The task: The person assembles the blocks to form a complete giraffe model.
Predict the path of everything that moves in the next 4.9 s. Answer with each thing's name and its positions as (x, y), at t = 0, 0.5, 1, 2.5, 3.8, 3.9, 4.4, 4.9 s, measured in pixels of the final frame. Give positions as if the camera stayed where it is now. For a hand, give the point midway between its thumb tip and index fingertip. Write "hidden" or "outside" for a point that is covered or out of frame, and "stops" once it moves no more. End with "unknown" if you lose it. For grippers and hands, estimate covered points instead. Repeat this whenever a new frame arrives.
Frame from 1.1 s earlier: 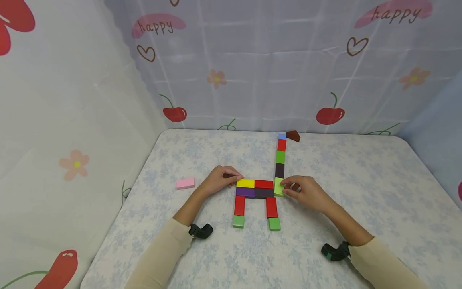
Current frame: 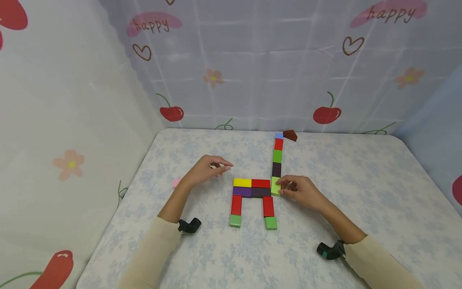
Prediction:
pink rectangular block: (181, 183) (181, 183) (183, 183) (215, 189) (223, 186) stops
left hand: (232, 168) (204, 174) (189, 182) (219, 189) (228, 186) stops

